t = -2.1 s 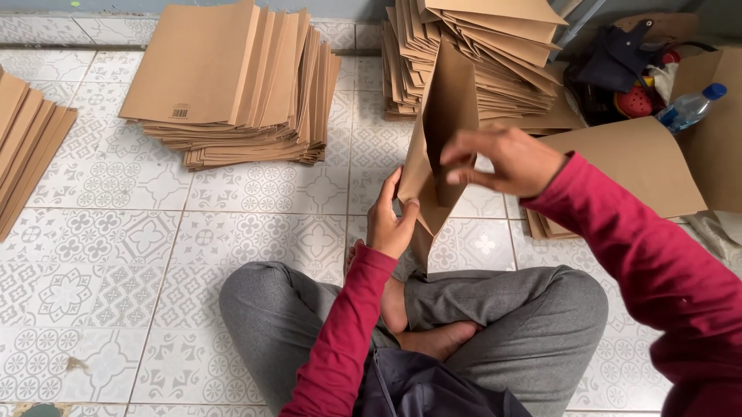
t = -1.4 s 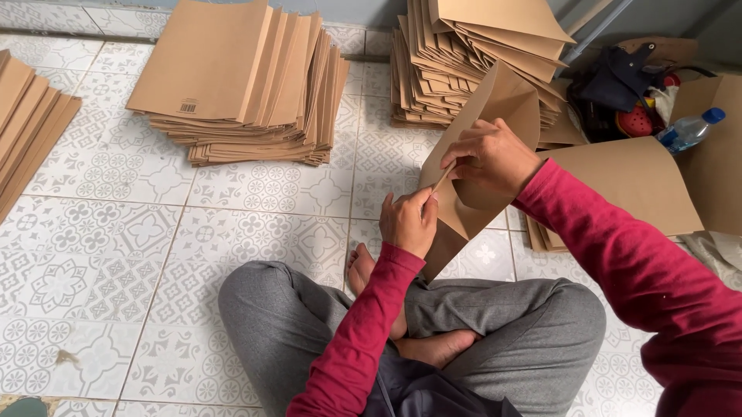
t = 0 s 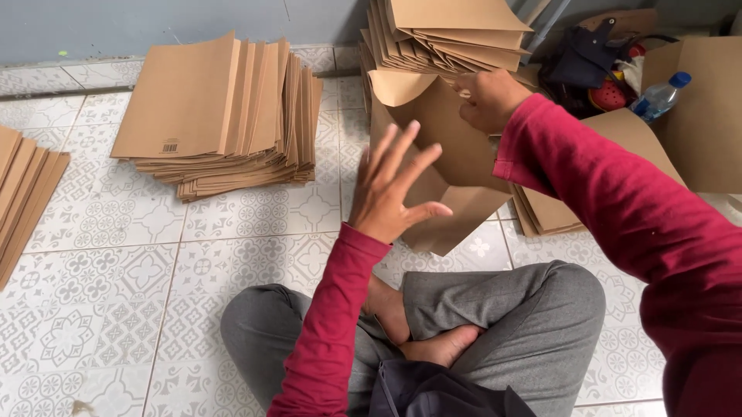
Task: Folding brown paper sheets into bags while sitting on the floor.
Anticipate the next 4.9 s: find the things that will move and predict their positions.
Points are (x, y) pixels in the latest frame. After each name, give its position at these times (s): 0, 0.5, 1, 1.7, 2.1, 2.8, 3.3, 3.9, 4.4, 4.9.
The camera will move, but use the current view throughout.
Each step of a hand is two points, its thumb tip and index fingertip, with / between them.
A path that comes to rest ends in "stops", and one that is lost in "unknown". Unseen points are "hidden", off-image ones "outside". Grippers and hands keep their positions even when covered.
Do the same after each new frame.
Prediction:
brown paper bag: (438, 162) (453, 175) (443, 182) (452, 182) (442, 186) (431, 186) (431, 186) (428, 181) (427, 177) (430, 172)
left hand: (450, 213)/(432, 147) (446, 214)/(437, 205) (442, 210)/(434, 196) (444, 205)/(453, 187) (444, 210)/(450, 196) (444, 245)/(442, 217) (442, 242)/(440, 226) (436, 228)/(432, 232) (441, 228)/(430, 230) (444, 228)/(436, 239)
right hand: (471, 108)/(460, 94) (474, 219)/(472, 199) (479, 210)/(470, 208) (486, 224)/(461, 194) (491, 222)/(456, 189) (466, 250)/(460, 200) (465, 243)/(462, 215) (471, 225)/(457, 214) (461, 229)/(462, 222) (446, 232)/(450, 231)

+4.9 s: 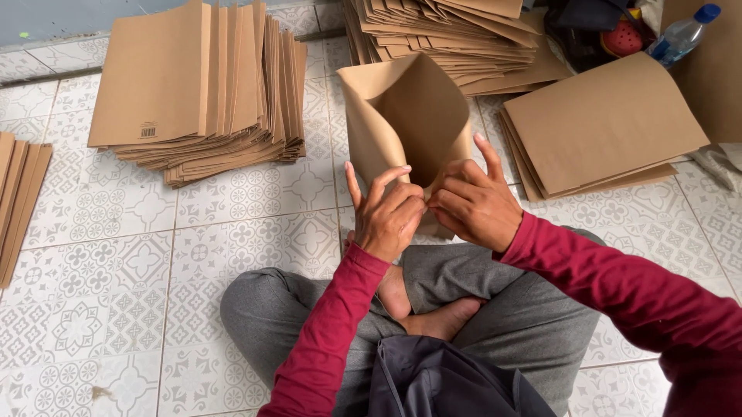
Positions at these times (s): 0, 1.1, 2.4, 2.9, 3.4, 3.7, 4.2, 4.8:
brown paper bag: (408, 139) (390, 150) (433, 135) (443, 135) (454, 150) (456, 160) (455, 158) (422, 143)
left hand: (427, 198)/(420, 210) (431, 205)/(431, 207) (426, 195)/(429, 193) (408, 176)/(387, 132) (414, 175)/(415, 151) (413, 166)/(418, 178) (410, 158)/(418, 161) (329, 144)/(339, 141)
right hand: (430, 202)/(434, 201) (445, 186)/(431, 173) (430, 192)/(440, 180) (444, 185)/(446, 179) (432, 145)/(426, 120) (425, 146)/(419, 135) (409, 134)/(419, 136) (488, 46)/(480, 8)

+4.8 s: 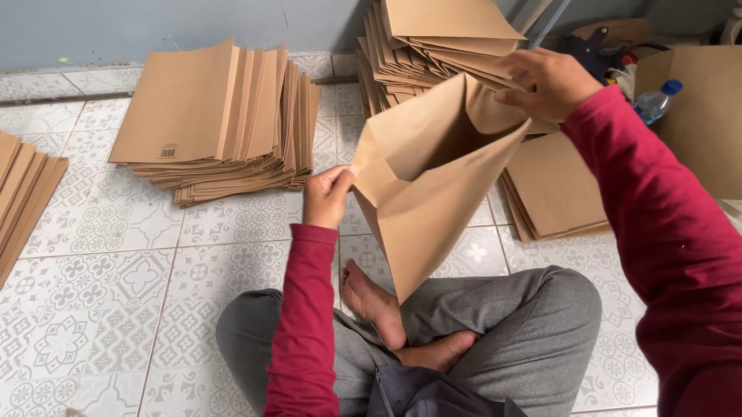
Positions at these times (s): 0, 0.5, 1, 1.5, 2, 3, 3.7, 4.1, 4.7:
brown paper bag: (435, 180) (402, 194) (387, 221) (376, 218) (379, 220) (375, 214) (382, 215) stops
left hand: (350, 174)/(359, 172) (330, 216)/(342, 211) (330, 276)/(332, 260) (318, 269)/(327, 239) (330, 265)/(336, 240) (333, 259)/(331, 237) (328, 258)/(340, 238) (327, 260)/(339, 241) (330, 263)/(342, 241)
right hand: (497, 102)/(491, 71) (474, 184)/(471, 172) (438, 271)/(442, 252) (429, 263)/(423, 235) (425, 262)/(412, 236) (417, 254)/(404, 242) (431, 246)/(425, 231) (427, 251)/(418, 243) (427, 257)/(423, 247)

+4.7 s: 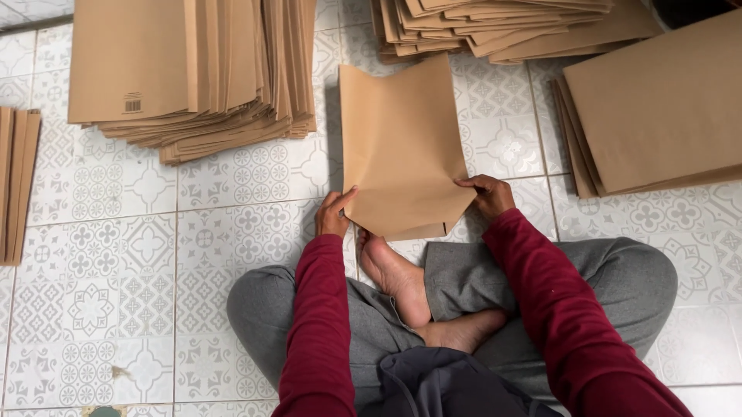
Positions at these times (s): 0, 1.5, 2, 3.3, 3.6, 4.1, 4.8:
brown paper bag: (405, 151) (409, 158) (411, 164) (411, 154) (410, 157) (410, 158) (411, 166)
left hand: (348, 210)/(357, 186) (349, 173)/(348, 174) (368, 171)/(359, 148) (358, 210)/(368, 200) (363, 212)/(367, 201) (368, 211)/(367, 208) (361, 207)/(352, 190)
right hand: (462, 195)/(457, 184) (457, 157)/(469, 154) (460, 162)/(443, 139) (469, 207)/(456, 191) (461, 205)/(458, 195) (459, 206)/(459, 199) (460, 198)/(464, 173)

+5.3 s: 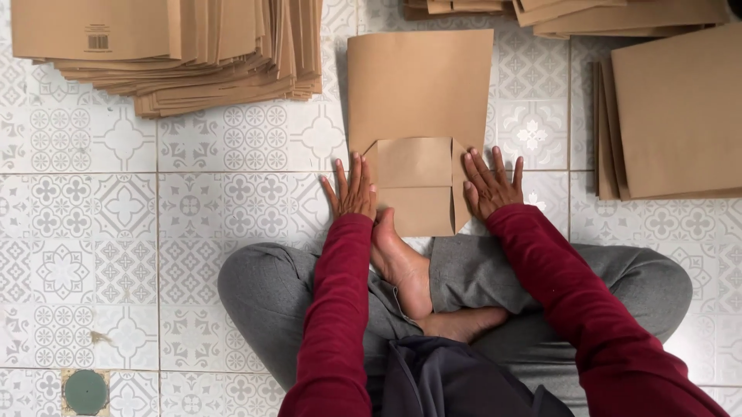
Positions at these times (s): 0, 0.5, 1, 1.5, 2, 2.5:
left hand: (370, 185)/(363, 159) (371, 194)/(360, 162) (362, 185)/(361, 159) (370, 181)/(363, 165) (380, 192)/(376, 166) (385, 191)/(385, 167)
right hand: (468, 182)/(464, 155) (468, 182)/(467, 155) (470, 182)/(471, 154) (472, 180)/(471, 154) (431, 188)/(439, 161) (393, 189)/(394, 160)

